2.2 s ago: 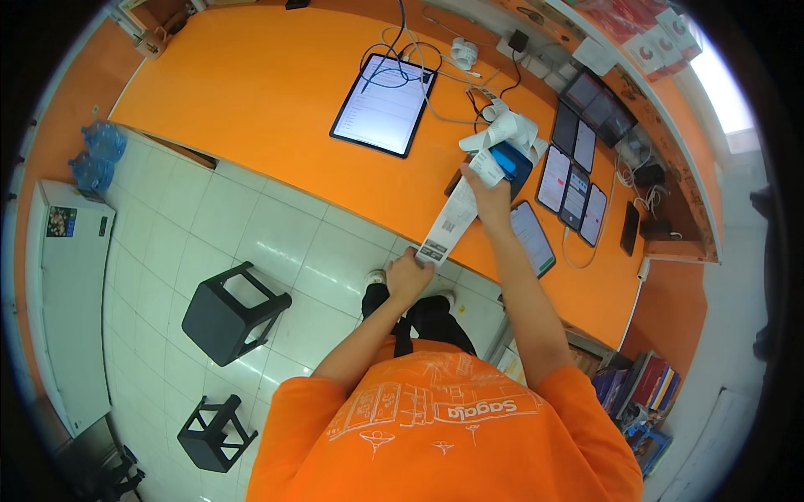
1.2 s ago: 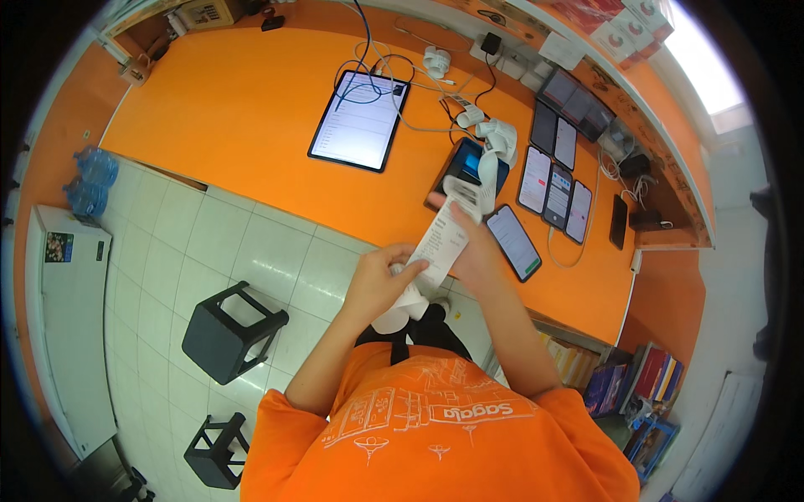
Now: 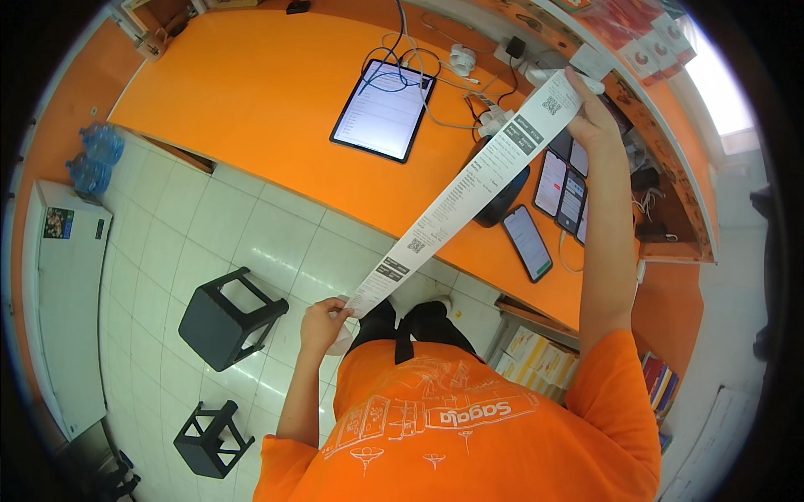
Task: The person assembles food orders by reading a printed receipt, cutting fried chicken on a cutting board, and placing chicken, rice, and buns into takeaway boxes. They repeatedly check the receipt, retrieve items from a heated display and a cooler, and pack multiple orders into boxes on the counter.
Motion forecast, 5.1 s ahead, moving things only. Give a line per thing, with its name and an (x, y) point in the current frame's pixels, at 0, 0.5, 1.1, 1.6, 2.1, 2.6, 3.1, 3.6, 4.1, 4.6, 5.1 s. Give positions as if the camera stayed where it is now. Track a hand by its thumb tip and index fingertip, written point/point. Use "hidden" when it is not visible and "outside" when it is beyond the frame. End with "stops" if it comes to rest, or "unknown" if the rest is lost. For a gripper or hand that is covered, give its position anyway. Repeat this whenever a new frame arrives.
long printed receipt strip: (455, 201) (457, 181) (408, 179) (439, 254) (393, 236) (402, 249) (409, 220) (418, 247) (383, 269) (418, 216) (416, 213)
left hand: (350, 312)/(344, 308) (335, 313)/(329, 310) (420, 211)/(403, 182) (371, 322)/(376, 323) (333, 298)/(334, 315) (329, 329)/(336, 339) (361, 261)/(355, 230) (372, 326)/(367, 315) (383, 296)/(379, 260) (388, 308)/(386, 298) (386, 305)/(383, 298)
right hand: (566, 72)/(561, 71) (576, 57)/(572, 55) (455, 150)/(439, 154) (537, 146)/(538, 159) (403, 233)/(375, 220) (522, 125)/(501, 113) (434, 153)/(421, 140) (483, 103)/(466, 98) (406, 215)/(378, 229) (452, 111)/(429, 109) (448, 107)/(426, 106)

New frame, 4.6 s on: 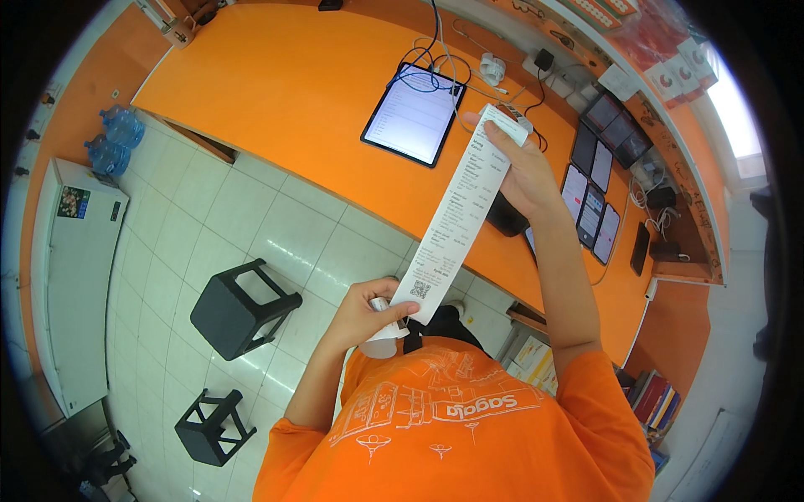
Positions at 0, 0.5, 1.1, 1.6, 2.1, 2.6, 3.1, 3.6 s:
long printed receipt strip: (452, 223) (450, 221) (454, 216) (461, 198) (422, 285) (432, 239) (454, 222) (457, 213)
bunch of order receipts: hidden hidden hidden hidden (484, 187) (513, 177) (473, 121) (534, 70)
left hand: (415, 310)/(413, 301) (413, 307)/(411, 300) (415, 300)/(413, 295) (409, 275)/(409, 272) (433, 249)/(428, 245) (442, 215)/(443, 216) (433, 286)/(432, 278) (413, 293)/(410, 287)
right hand: (491, 125)/(469, 120) (487, 121)/(465, 117) (494, 122)/(470, 117) (505, 113)/(495, 110) (529, 128)/(537, 128) (475, 197)/(466, 192) (490, 114)/(495, 118) (534, 74)/(539, 76)

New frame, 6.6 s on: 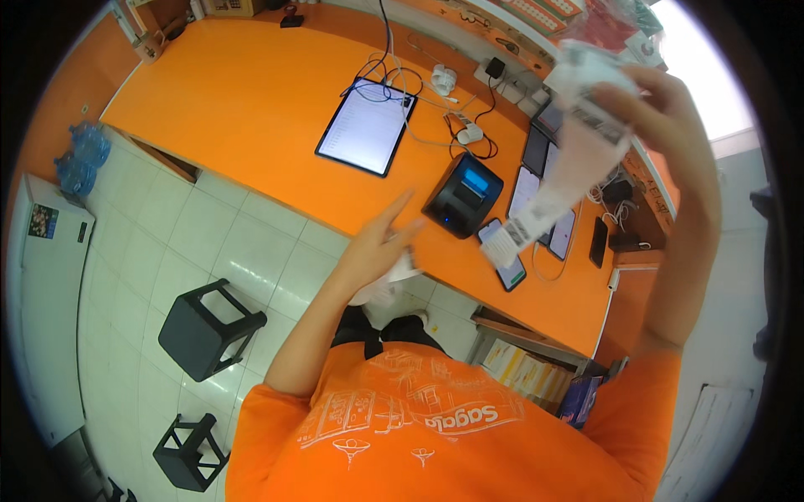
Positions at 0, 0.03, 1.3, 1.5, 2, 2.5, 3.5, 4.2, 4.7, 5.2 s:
long printed receipt strip: (387, 279) (406, 265) (380, 274) (383, 210) (430, 133) (428, 150) (428, 150) (428, 150) (428, 150) hidden
bunch of order receipts: (572, 157) (557, 152) (488, 84) (463, 87) (531, 140) (507, 120) (543, 203) (503, 416) outside outside
left hand: (414, 240)/(405, 213) (434, 238)/(424, 198) (392, 259)/(386, 262) (389, 179)/(388, 189) (451, 71)/(452, 75) (472, 79)/(474, 87) (474, 100)/(478, 95) (557, 392)/(565, 377) outside outside
right hand: (618, 95)/(611, 87) (588, 109)/(577, 97) (505, 91)/(513, 90) (468, 83)/(480, 78) (545, 124)/(548, 123) (528, 96)/(528, 96) (561, 203)/(598, 209) (499, 431)/(502, 427) outside outside

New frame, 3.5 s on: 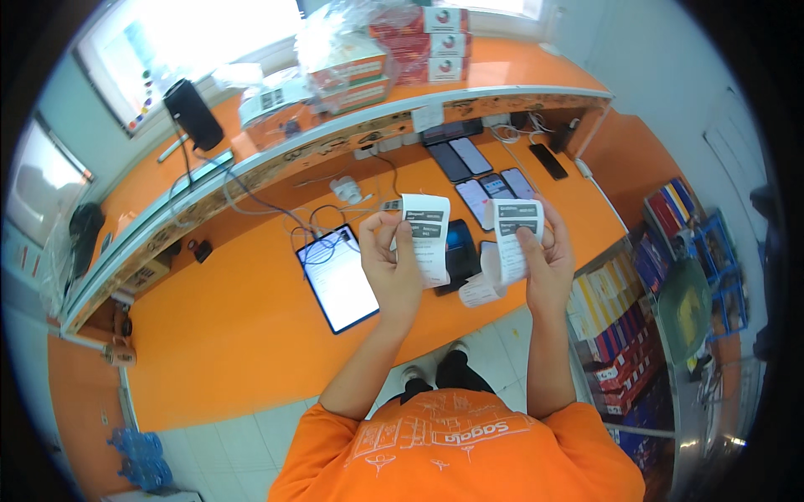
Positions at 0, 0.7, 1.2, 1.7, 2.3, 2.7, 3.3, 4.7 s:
bunch of order receipts: (513, 245) (611, 359) (675, 436) (699, 422) (723, 390) (727, 409) hidden hidden
left hand: (407, 227)/(405, 220) (626, 315)/(623, 298) (689, 411)/(690, 404) (719, 400)/(717, 406) (741, 361)/(743, 361) (737, 401)/(736, 404) unknown
right hand: (521, 230)/(541, 196) (618, 367)/(618, 362) (682, 429)/(683, 434) (711, 408)/(711, 413) (711, 413)/(703, 414) (707, 437)/(701, 440) unknown

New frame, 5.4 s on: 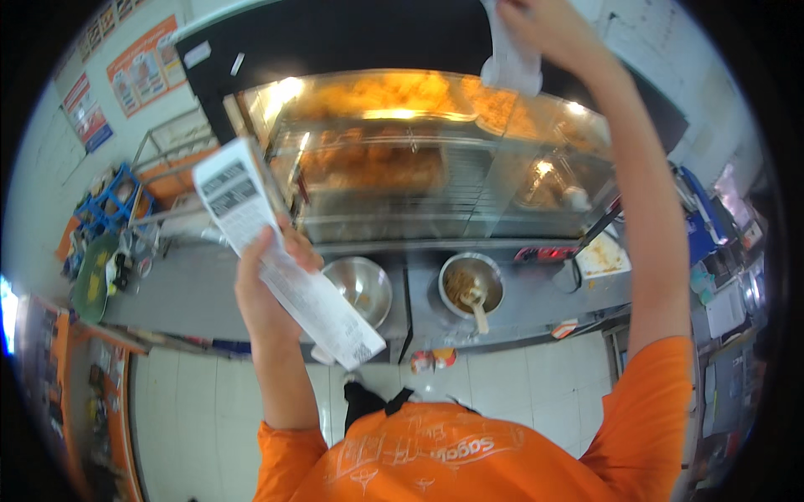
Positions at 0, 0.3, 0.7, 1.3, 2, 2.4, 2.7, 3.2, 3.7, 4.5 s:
bunch of order receipts: (284, 261) (214, 311) (263, 264) (608, 216) (526, 188) (481, 311) (474, 329) (498, 275) (502, 277) (249, 474)
steel bowl with food and spoon: (471, 285) (471, 285) (471, 285) (555, 332) (601, 224) (500, 162) hidden hidden hidden hidden
sliding glass display door: (553, 176) (553, 176) (553, 176) (573, 180) (451, 170) (451, 170) (451, 170) (451, 170) (451, 170) hidden
left hand: (257, 233)/(274, 217) (167, 280)/(171, 261) (256, 244)/(263, 226) (611, 223)/(610, 205) (543, 205)/(531, 191) (491, 294)/(464, 286) (481, 315)/(458, 301) (488, 249)/(484, 232) (495, 260)/(484, 243) (236, 468)/(225, 456)
right hand: (509, 8)/(515, 9) (491, 0)/(510, 10) (564, 158)/(566, 152) (566, 353)/(560, 366) (614, 238)/(610, 249) (518, 160)/(514, 170) (491, 158)/(489, 158) (525, 280)/(521, 279) (522, 293)/(521, 301) (388, 290)/(392, 302)

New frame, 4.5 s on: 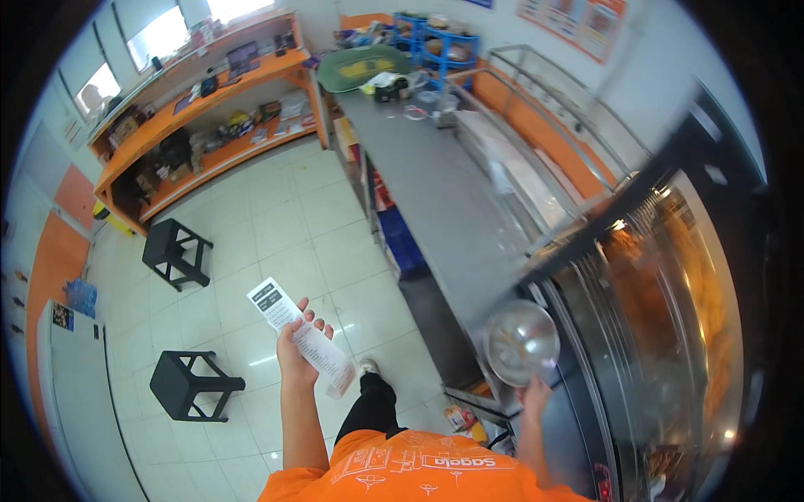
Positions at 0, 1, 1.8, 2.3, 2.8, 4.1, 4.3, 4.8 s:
bunch of order receipts: (301, 335) (268, 101) (314, 75) (284, 64) (300, 78) (302, 70) (302, 69) (369, 91)
empty steel mixing bowl: (521, 343) hidden hidden hidden hidden hidden hidden (517, 322)
flat purple patterned takeaway box: hidden (304, 50) (315, 56) (283, 49) (313, 65) (305, 62) (304, 61) (387, 110)
flat blue-purple takeaway box: hidden hidden hidden hidden hidden (295, 51) (333, 34) (300, 135)
left hand: (302, 321)/(304, 299) (268, 90)/(269, 95) (325, 75)/(312, 79) (284, 67)/(288, 70) (305, 78)/(307, 79) (316, 90)/(322, 87) (301, 72)/(305, 71) (372, 85)/(381, 92)
right hand: (535, 371)/(525, 380) (311, 69)/(312, 67) (323, 53)/(323, 46) (291, 55)/(293, 55) (327, 70)/(331, 68) (302, 47)/(305, 49) (323, 37)/(331, 37) (277, 136)/(285, 142)

